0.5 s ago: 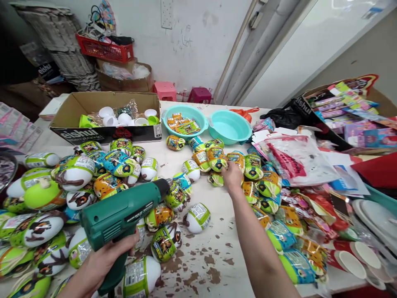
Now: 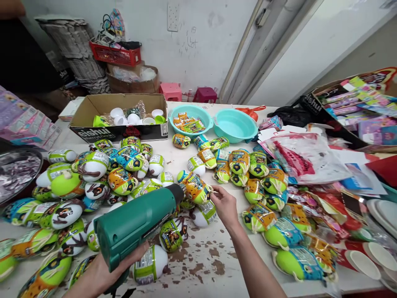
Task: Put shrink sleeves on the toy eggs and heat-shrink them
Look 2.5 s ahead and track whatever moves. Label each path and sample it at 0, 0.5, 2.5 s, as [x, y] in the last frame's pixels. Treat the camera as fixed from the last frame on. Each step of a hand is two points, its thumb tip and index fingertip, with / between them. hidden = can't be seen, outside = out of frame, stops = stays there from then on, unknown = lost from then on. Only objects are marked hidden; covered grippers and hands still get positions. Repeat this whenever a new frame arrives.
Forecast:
green heat gun: [128, 208] [122, 217] [135, 201]
green toy egg with orange sleeve: [197, 189] [192, 201] [182, 154]
right hand: [210, 192]/[208, 187] [204, 192]/[202, 187] [213, 163]/[211, 160]

